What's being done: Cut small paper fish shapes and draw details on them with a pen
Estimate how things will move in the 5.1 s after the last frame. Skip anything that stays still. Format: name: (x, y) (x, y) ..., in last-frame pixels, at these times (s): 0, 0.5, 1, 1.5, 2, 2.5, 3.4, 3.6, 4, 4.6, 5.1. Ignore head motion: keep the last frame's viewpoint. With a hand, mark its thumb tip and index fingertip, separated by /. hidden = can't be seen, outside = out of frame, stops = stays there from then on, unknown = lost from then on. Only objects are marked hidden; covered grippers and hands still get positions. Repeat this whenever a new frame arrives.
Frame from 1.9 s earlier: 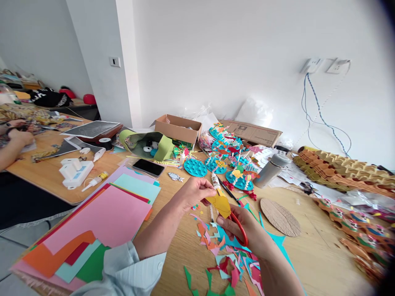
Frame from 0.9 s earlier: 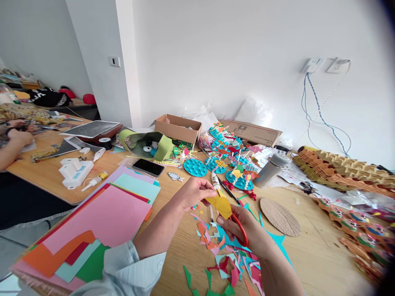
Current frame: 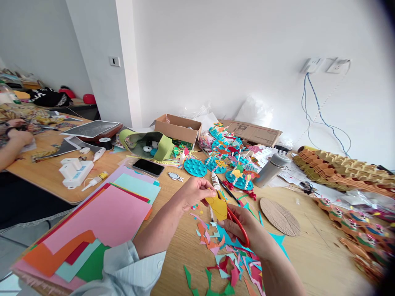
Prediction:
red-handled scissors: (235, 220) (234, 221) (232, 217) (231, 216) (230, 215) (231, 215) (230, 214) (230, 213) (238, 207) (250, 203) (250, 203)
yellow paper piece: (218, 207) (217, 207) (214, 204) (209, 198) (212, 199) (213, 200) (211, 199) (210, 200) (219, 205) (223, 192) (222, 189)
left hand: (220, 195)/(215, 195) (220, 195)/(215, 196) (221, 196)/(215, 195) (220, 194)/(219, 197) (222, 194)/(217, 194) (223, 195)/(217, 196) (219, 194)/(215, 194) (220, 195)/(214, 194) (225, 219)/(227, 203) (225, 195)/(217, 187) (229, 197)/(228, 197)
right hand: (215, 222)/(224, 223) (215, 223)/(223, 222) (215, 222)/(225, 223) (215, 221)/(226, 223) (217, 214)/(221, 220) (217, 212)/(221, 221) (217, 212)/(222, 222) (219, 212)/(224, 222) (222, 206)/(224, 203) (231, 198)/(235, 200) (233, 196)/(235, 198)

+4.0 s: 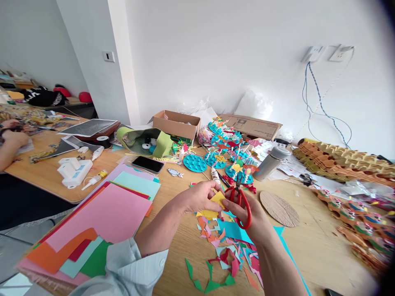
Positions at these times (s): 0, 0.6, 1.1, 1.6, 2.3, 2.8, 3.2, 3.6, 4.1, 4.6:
red-handled scissors: (238, 201) (249, 197) (249, 197) (224, 205) (224, 204) stops
yellow paper piece: (218, 199) (222, 187) (221, 183) (211, 172) (212, 175) stops
left hand: (224, 213)/(226, 197) (224, 189)/(217, 182) (228, 191)/(227, 191) (219, 178)/(216, 180) (223, 180)/(220, 181) (223, 181)/(220, 181) (223, 181)/(220, 181) (223, 181)/(220, 181) (222, 182)/(221, 184) (220, 182)/(220, 181)
right hand: (221, 200)/(224, 197) (230, 192)/(235, 194) (232, 190)/(234, 192) (220, 196)/(216, 214) (217, 196)/(219, 211) stops

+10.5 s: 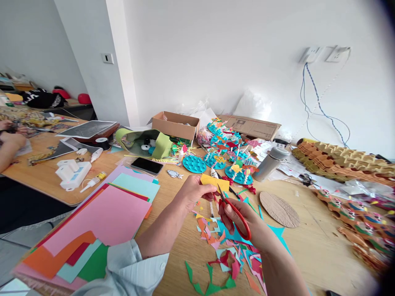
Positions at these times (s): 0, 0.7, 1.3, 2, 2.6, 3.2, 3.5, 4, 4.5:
left hand: (218, 188)/(218, 189) (218, 187)/(216, 187) (217, 183)/(215, 184) (217, 183)/(215, 182) (221, 186)/(217, 185) (223, 183)/(219, 186) (225, 186)/(219, 185) (225, 189)/(219, 186) (222, 186)/(218, 189)
right hand: (223, 204)/(225, 219) (223, 204)/(226, 219) (223, 204)/(225, 219) (224, 204)/(225, 217) (227, 211)/(233, 222) (227, 205)/(230, 218) (227, 204)/(228, 218) (227, 206)/(229, 219) (226, 207)/(229, 220)

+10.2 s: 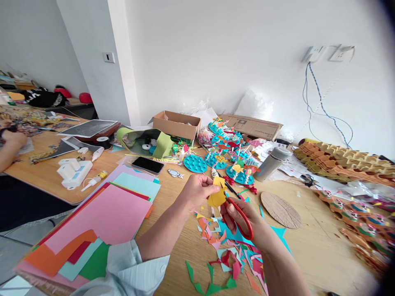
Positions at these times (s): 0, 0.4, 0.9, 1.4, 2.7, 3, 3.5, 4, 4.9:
red-handled scissors: (234, 210) (234, 211) (235, 210) (236, 210) (249, 213) (248, 213) (246, 214) (242, 215) (247, 218)
yellow paper piece: (217, 192) (218, 192) (217, 192) (218, 193) (232, 194) (230, 194) (229, 193) (226, 193) (228, 197)
left hand: (221, 188)/(217, 190) (222, 188)/(217, 190) (221, 187)/(219, 189) (224, 189)/(222, 191) (233, 183)/(229, 194) (229, 183)/(222, 193) (231, 180)/(229, 192) (232, 186)/(228, 188) (232, 189)/(229, 192)
right hand: (225, 203)/(226, 218) (226, 202)/(228, 220) (226, 203)/(227, 219) (227, 204)/(227, 218) (239, 204)/(236, 219) (237, 205)/(236, 219) (235, 205)/(231, 216) (228, 207)/(232, 219) (239, 208)/(235, 225)

